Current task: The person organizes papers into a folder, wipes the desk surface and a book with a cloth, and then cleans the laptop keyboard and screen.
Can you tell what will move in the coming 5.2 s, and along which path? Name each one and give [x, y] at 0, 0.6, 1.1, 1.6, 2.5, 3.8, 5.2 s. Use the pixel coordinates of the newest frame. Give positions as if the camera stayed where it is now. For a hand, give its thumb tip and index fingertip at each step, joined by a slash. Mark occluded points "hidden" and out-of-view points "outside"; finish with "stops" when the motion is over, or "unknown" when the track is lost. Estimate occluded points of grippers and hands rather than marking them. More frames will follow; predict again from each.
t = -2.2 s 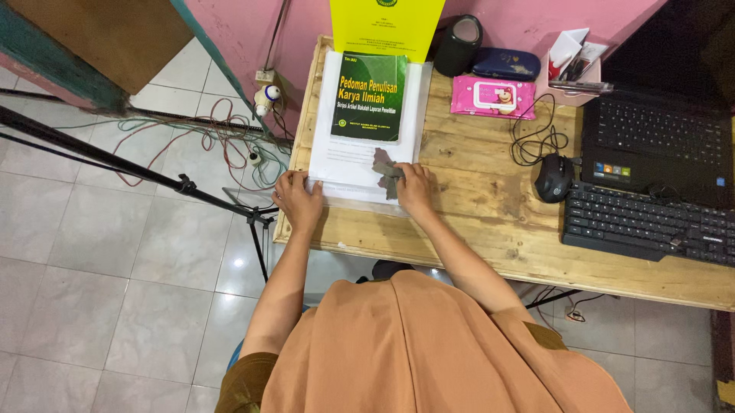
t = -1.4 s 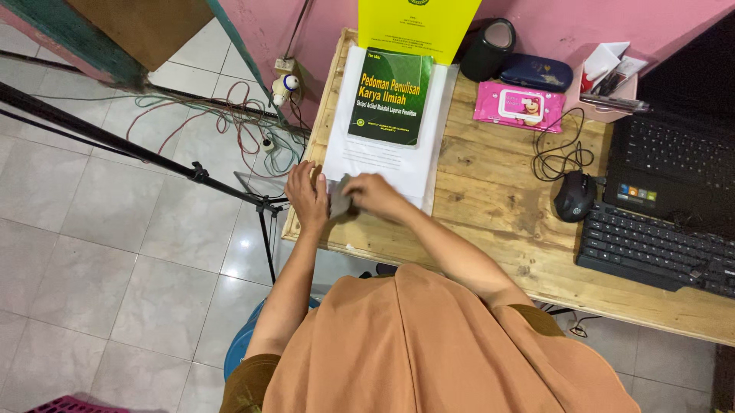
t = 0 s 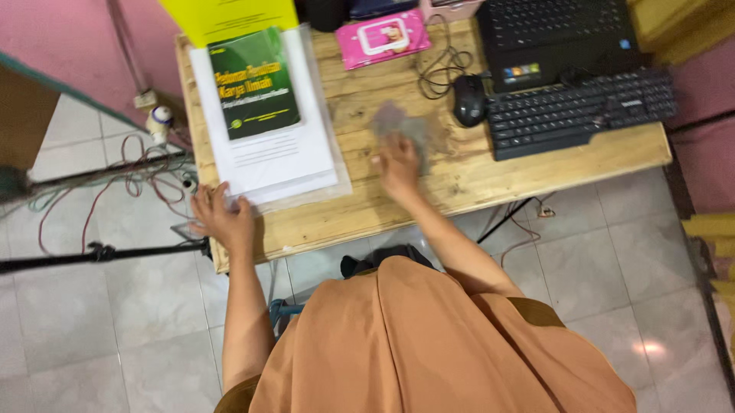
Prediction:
grey cleaning cloth: [400, 128] [451, 173] [563, 153] [613, 135] [612, 71] [609, 76] outside
left hand: [243, 199]/[229, 186] [359, 183]/[351, 157] [477, 194]/[472, 167] [496, 177]/[486, 150] [503, 96]/[511, 75] [515, 92]/[520, 78] [529, 101]/[510, 76]
right hand: [375, 158]/[381, 141] [442, 201]/[439, 184] [546, 175]/[551, 162] [595, 153]/[597, 141] [599, 80]/[607, 66] [604, 88]/[612, 58] [505, 25]/[499, 6]

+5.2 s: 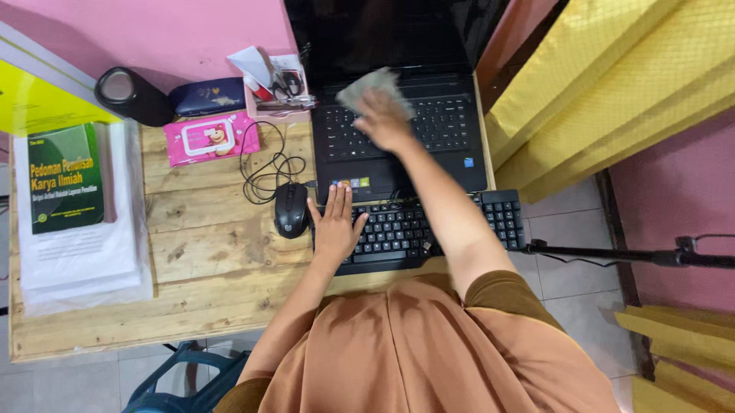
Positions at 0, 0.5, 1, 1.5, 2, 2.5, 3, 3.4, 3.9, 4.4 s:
grey cleaning cloth: [372, 94] [474, 93] [405, 151] [358, 224] [415, 226] [396, 205] [376, 203] [301, 226] [255, 204] [204, 175]
left hand: [365, 215]/[346, 187] [365, 213]/[345, 185] [359, 221]/[340, 197] [348, 242]/[336, 208] [348, 238]/[332, 211] [350, 235]/[335, 209] [337, 246]/[319, 220] [275, 243]/[250, 219] [171, 259]/[145, 238] [154, 268]/[127, 247]
right hand: [357, 124]/[354, 101] [443, 98]/[471, 87] [396, 174]/[388, 170] [366, 242]/[347, 227] [438, 249]/[421, 229] [399, 230]/[388, 207] [386, 227]/[376, 205] [318, 237]/[298, 220] [249, 225]/[245, 204] [191, 201]/[187, 174]

